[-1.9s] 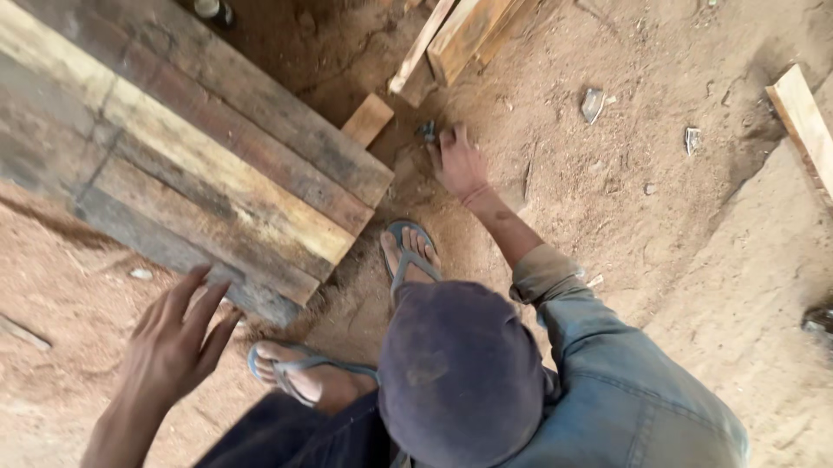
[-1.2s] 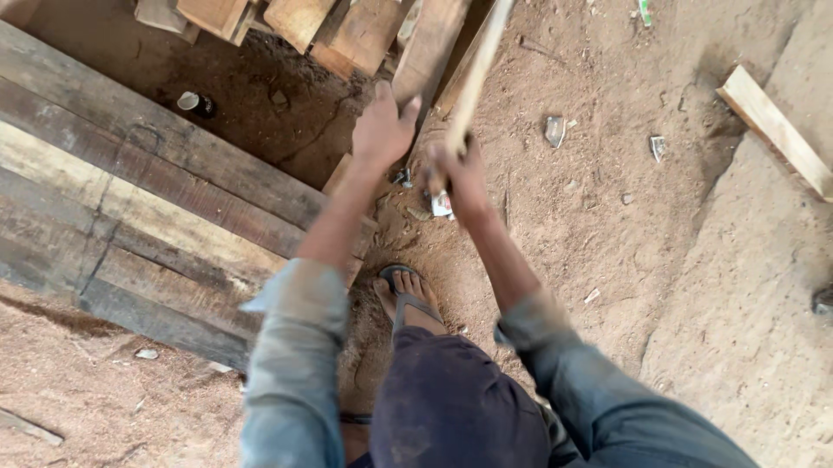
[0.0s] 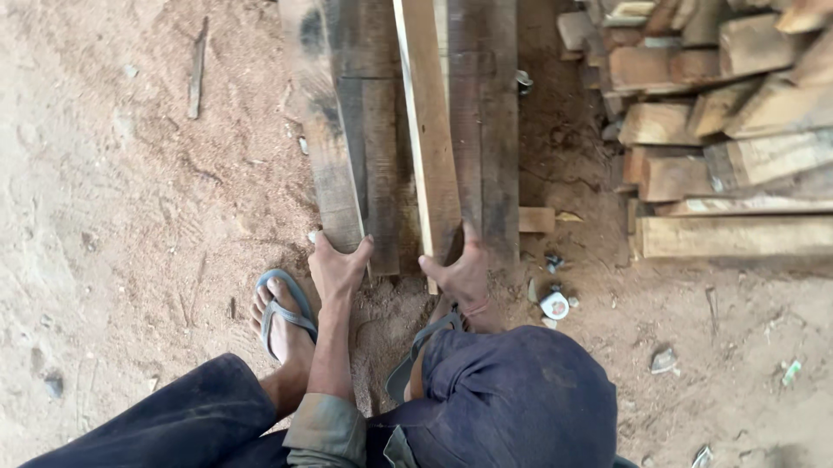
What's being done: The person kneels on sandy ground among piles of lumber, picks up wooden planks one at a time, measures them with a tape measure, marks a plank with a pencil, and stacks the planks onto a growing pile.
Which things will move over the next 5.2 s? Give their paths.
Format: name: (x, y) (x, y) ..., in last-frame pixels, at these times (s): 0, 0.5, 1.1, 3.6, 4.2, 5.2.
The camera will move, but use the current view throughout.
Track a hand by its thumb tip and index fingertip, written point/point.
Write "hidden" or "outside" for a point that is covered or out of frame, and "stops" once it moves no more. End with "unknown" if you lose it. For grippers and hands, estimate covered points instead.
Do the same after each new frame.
grey plank with black stains: (323, 117) (353, 122) (357, 157) (343, 6) (345, 30) (344, 46)
tan plank with small hole: (427, 124) (408, 119) (400, 153) (381, 6) (386, 34) (386, 53)
orange-brown plank: hidden hidden hidden hidden (786, 215) (427, 59)
left hand: (366, 237)/(337, 240) (373, 226)/(330, 212) (372, 227)/(328, 199) (405, 109)/(331, 68) (410, 108)/(336, 66) (404, 102)/(340, 68)
right hand: (421, 257)/(455, 215) (380, 230)/(433, 191) (379, 253)/(407, 196) (795, 180)/outside (626, 246)/(685, 229) (400, 141)/(439, 103)

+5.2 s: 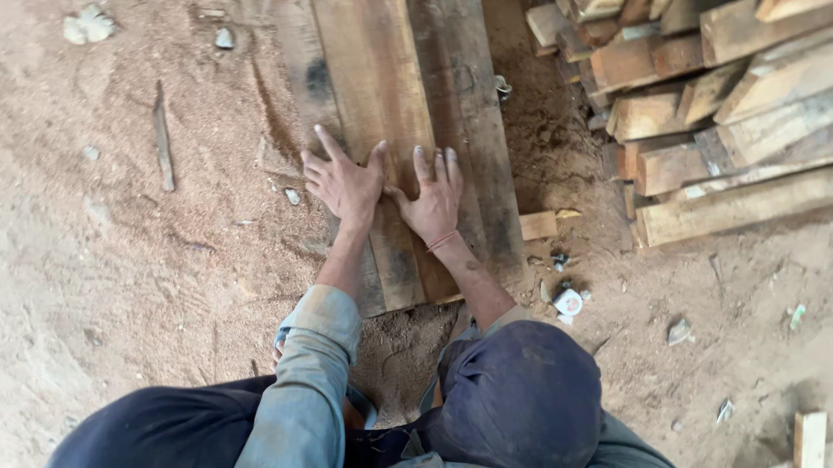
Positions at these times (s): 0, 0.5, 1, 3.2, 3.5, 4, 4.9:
grey plank with black stains: (310, 104) (303, 71) (302, 81) hidden (360, 294) (313, 133) (294, 104)
tan plank with small hole: (354, 97) (350, 56) (346, 71) (355, 116) stops
orange-brown plank: (397, 91) (398, 111) stops
pinkish-brown plank: hidden hidden (745, 162) (471, 247) (461, 213) (452, 168) (434, 86)

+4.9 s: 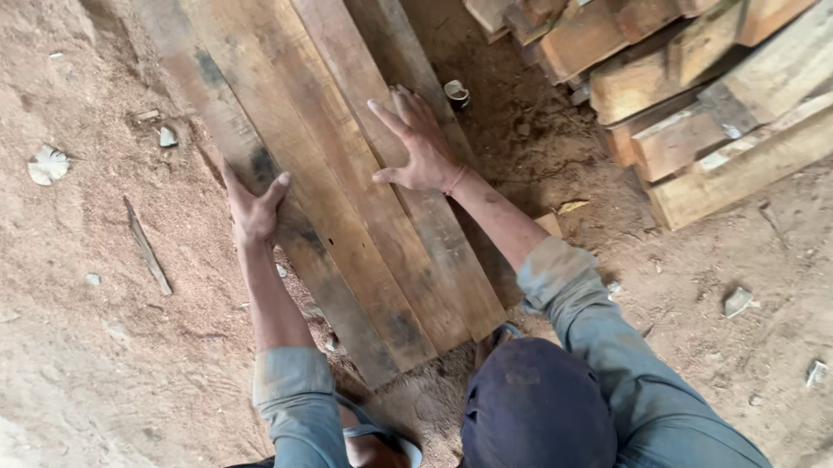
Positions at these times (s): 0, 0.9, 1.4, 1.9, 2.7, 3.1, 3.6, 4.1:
grey plank with black stains: (254, 175) (250, 180) (237, 171) (247, 164) (269, 178) (277, 184) (281, 190) (285, 199)
pinkish-brown plank: (377, 130) (393, 149) (402, 164) stops
pale yellow-grey plank: hidden hidden hidden outside outside (528, 299) (451, 225) (417, 167)
left hand: (292, 176)/(224, 164) (280, 188)/(230, 184) (280, 201)/(245, 192) (288, 195)/(250, 185) (298, 191)/(263, 177) (297, 186)/(250, 177) (297, 194)/(252, 172) (311, 199)/(244, 173)
right hand: (364, 181)/(363, 95) (403, 225)/(427, 168) unknown

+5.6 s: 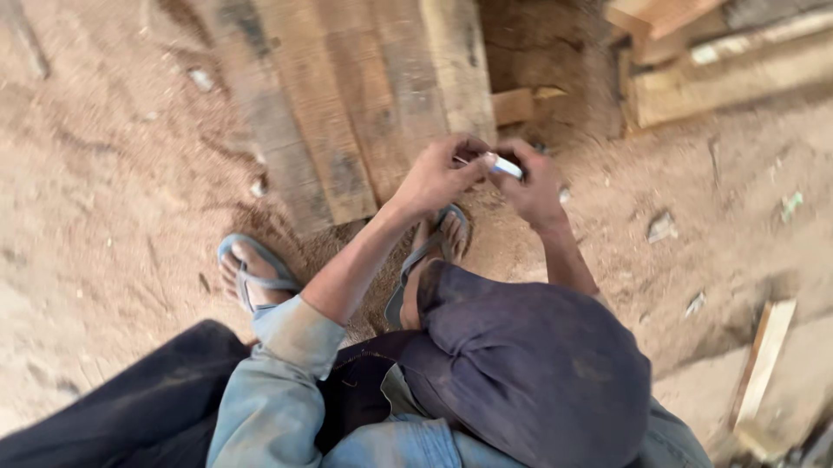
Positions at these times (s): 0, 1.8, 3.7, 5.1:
white tape measure: (505, 166) (530, 84) (503, 221) (500, 233)
small dark marking crayon: (563, 193) (563, 193) (563, 193) outside
left hand: (488, 155)/(482, 144) (486, 52)/(488, 28) (478, 78)/(479, 44) (483, 123)/(490, 94)
right hand: (494, 168)/(496, 153) (505, 90)/(520, 88) (488, 228)/(492, 226) outside

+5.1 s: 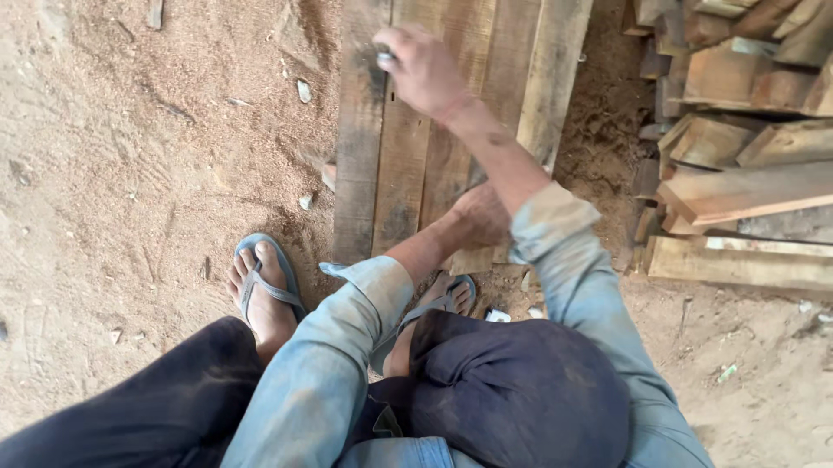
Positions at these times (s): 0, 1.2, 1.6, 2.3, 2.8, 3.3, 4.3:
small dark marking crayon: (387, 57) hidden hidden (553, 71) (559, 206) (562, 294) outside
left hand: (525, 229)/(538, 206) (533, 234)/(550, 204) (520, 230)/(541, 200) (514, 235)/(537, 210) outside outside (547, 347)/(585, 308)
right hand: (357, 42)/(361, 38) (454, 25)/(447, 20) (432, 31)/(426, 23) (556, 55)/(568, 44) (559, 280)/(564, 281) (566, 288)/(570, 285) outside

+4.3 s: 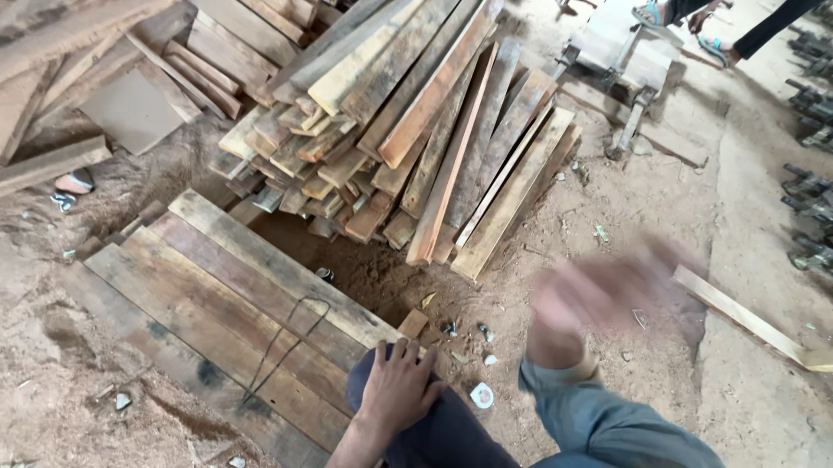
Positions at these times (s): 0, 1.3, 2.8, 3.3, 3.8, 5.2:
long reddish plank: (453, 156) (453, 156) (453, 156) (453, 156) (453, 156) (283, 318)
left hand: (443, 387)/(432, 350) (463, 290)/(432, 207) (410, 267)/(371, 179) (435, 231)/(392, 127) (342, 292)/(320, 218) (339, 352)/(276, 366)
right hand: (642, 260)/(653, 270) (421, 243)/(459, 233) unknown

